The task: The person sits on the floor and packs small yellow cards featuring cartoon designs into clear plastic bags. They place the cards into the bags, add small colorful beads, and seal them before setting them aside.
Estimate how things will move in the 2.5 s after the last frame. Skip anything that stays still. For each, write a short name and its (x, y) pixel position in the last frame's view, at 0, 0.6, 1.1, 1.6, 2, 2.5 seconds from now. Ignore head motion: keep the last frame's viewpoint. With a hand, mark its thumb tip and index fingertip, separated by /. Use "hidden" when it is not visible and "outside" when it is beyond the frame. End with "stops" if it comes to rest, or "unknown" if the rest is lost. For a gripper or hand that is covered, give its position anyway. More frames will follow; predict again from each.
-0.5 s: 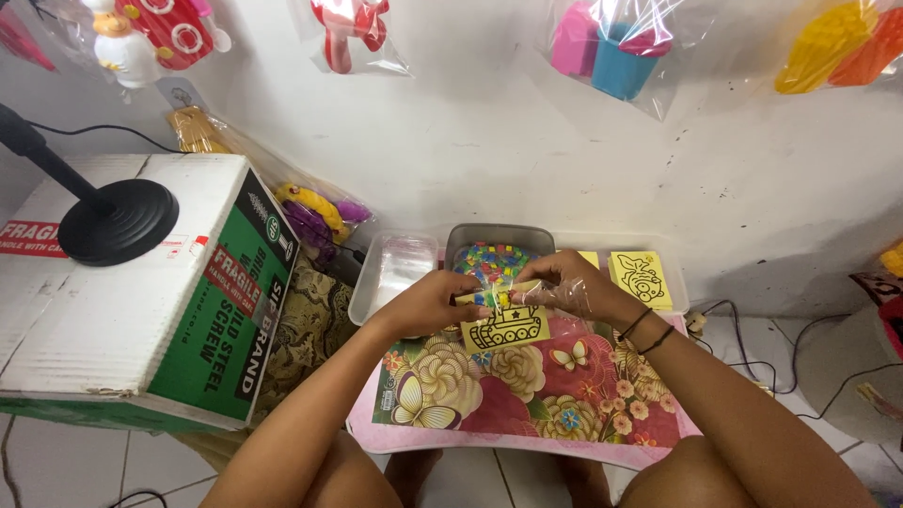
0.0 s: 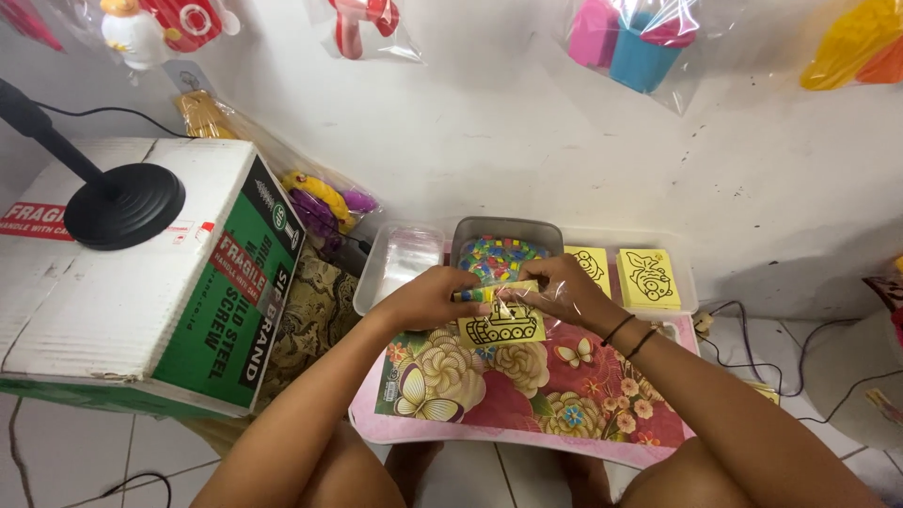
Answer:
clear plastic bag with yellow tank card and beads: (502, 315) (505, 316) (481, 292) (449, 240) (459, 243) (469, 252)
left hand: (482, 308)/(473, 304) (486, 308)/(485, 298) (469, 279)/(465, 270) (429, 239)/(424, 236) (436, 239)/(434, 236) (446, 248)/(446, 245)
right hand: (510, 296)/(523, 297) (507, 295)/(526, 300) (505, 274)/(527, 292) (512, 266)/(519, 294) (467, 326)/(463, 306) (461, 332)/(451, 315)

